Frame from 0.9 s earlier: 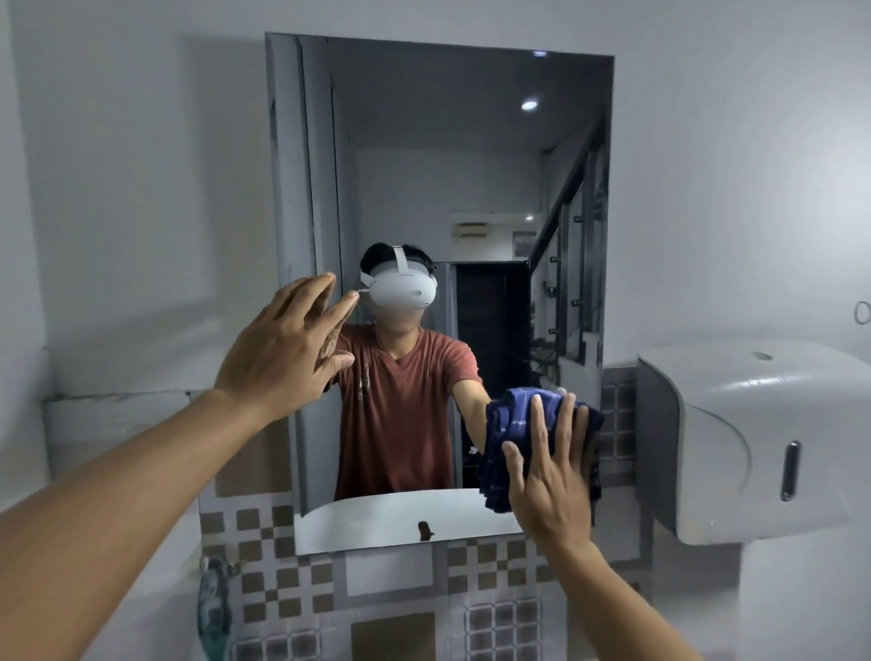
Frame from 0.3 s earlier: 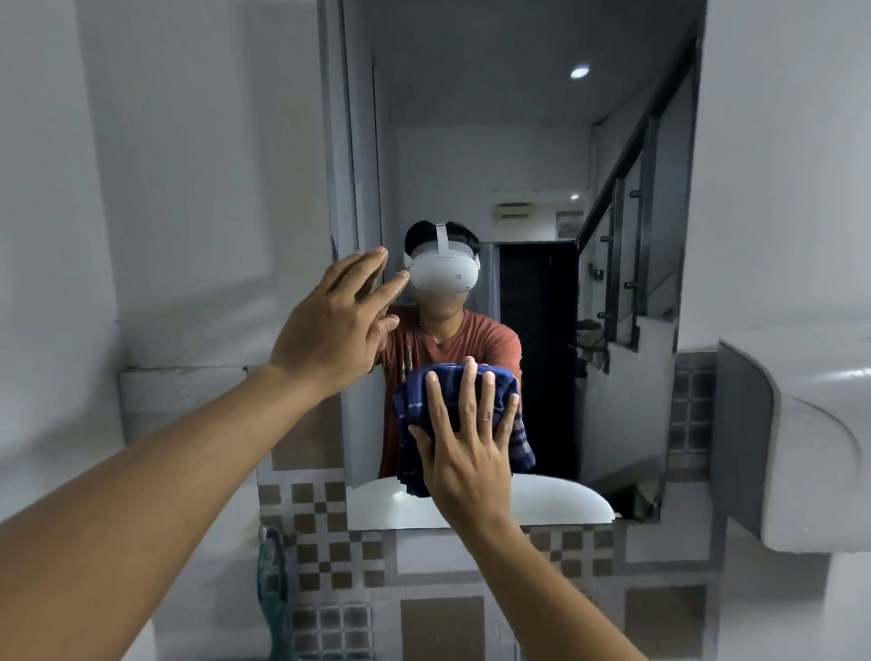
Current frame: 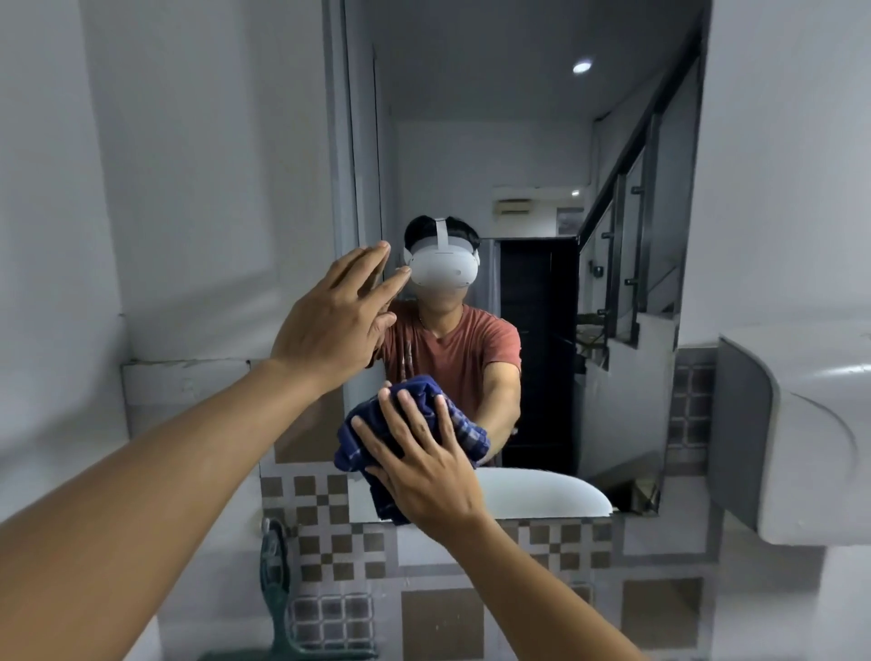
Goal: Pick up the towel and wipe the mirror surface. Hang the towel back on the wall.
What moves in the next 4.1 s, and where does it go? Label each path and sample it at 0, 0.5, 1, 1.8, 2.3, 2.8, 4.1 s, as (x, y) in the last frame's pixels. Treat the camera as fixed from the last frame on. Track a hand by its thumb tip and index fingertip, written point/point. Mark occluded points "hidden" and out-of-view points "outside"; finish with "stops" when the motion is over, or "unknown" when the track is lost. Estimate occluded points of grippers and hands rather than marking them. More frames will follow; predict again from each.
blue plaid towel: (408, 443) (569, 452) (575, 509) (390, 518) (373, 611) (334, 527) (204, 388)
left hand: (384, 312)/(399, 266) (402, 357)/(402, 301) (399, 356)/(402, 301) (399, 358)/(401, 300) (366, 371)/(378, 330) (315, 472)/(305, 483) (174, 328)/(170, 306)
right hand: (376, 457)/(368, 412) (540, 451)/(558, 402) (535, 517)/(563, 462) (379, 554)/(346, 527) (372, 555)/(362, 532) (387, 457)/(359, 410) (250, 362)/(223, 339)

